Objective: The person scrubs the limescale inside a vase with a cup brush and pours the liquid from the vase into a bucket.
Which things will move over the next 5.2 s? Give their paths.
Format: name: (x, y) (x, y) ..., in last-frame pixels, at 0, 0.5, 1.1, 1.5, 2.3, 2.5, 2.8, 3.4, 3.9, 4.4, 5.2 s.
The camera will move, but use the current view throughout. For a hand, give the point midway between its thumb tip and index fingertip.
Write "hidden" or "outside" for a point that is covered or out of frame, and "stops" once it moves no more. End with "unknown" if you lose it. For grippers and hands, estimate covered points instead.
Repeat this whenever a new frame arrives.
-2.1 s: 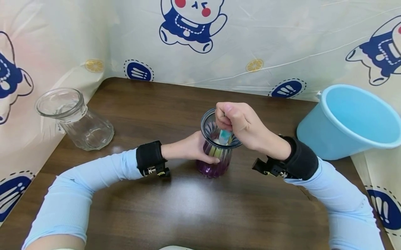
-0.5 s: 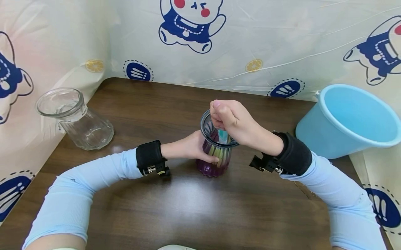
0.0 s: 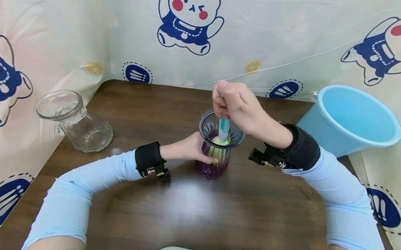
cup brush with teal handle and yellow sponge: (222, 136) (222, 127) (220, 140) (220, 142) (227, 122) (226, 126) (221, 134) (220, 138) (229, 123) (221, 132) (216, 140)
right hand: (218, 95) (222, 65) (210, 93) (212, 96) (246, 53) (241, 60) (227, 78) (224, 87) (251, 60) (239, 78) (228, 95)

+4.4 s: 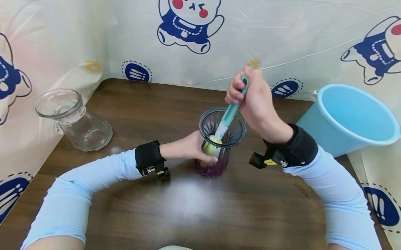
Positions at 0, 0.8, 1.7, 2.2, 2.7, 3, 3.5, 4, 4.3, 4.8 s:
cup brush with teal handle and yellow sponge: (221, 131) (217, 139) (227, 129) (221, 138) (223, 134) (225, 129) (221, 134) (220, 140) (220, 141) (224, 129)
right hand: (240, 77) (229, 94) (248, 84) (224, 102) (230, 97) (238, 86) (218, 102) (209, 113) (210, 113) (227, 78)

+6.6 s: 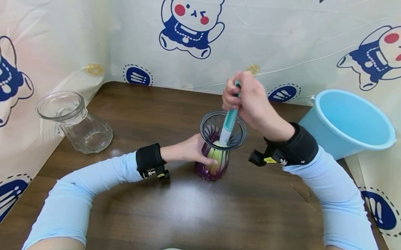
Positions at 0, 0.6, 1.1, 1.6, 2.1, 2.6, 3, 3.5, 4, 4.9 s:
cup brush with teal handle and yellow sponge: (225, 136) (227, 131) (220, 141) (222, 140) (233, 125) (221, 138) (216, 142) (226, 134) (229, 130) (221, 143)
right hand: (231, 84) (249, 76) (232, 99) (237, 96) (264, 68) (239, 92) (225, 105) (249, 88) (253, 87) (221, 114)

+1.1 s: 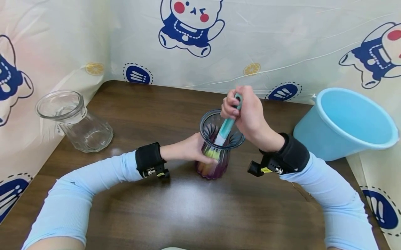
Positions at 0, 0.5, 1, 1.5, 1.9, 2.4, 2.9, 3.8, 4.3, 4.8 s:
cup brush with teal handle and yellow sponge: (220, 140) (221, 139) (232, 124) (220, 137) (216, 141) (225, 134) (229, 129) (220, 142) (222, 136) (223, 132)
right hand: (231, 98) (237, 94) (264, 66) (239, 91) (224, 104) (249, 87) (252, 85) (221, 113) (223, 100) (220, 92)

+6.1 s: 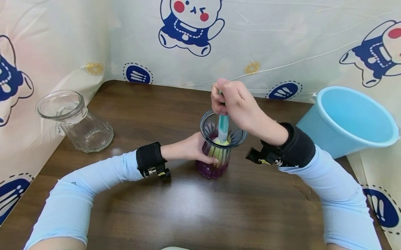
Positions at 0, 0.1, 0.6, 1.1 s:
cup brush with teal handle and yellow sponge: (222, 136) (222, 134) (225, 123) (223, 139)
right hand: (218, 92) (219, 86) (231, 59) (226, 92)

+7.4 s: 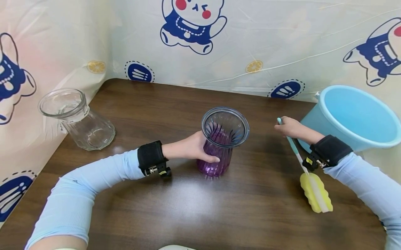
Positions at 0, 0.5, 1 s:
cup brush with teal handle and yellow sponge: (303, 166) (296, 168) (294, 168)
right hand: (273, 130) (262, 135) (263, 136)

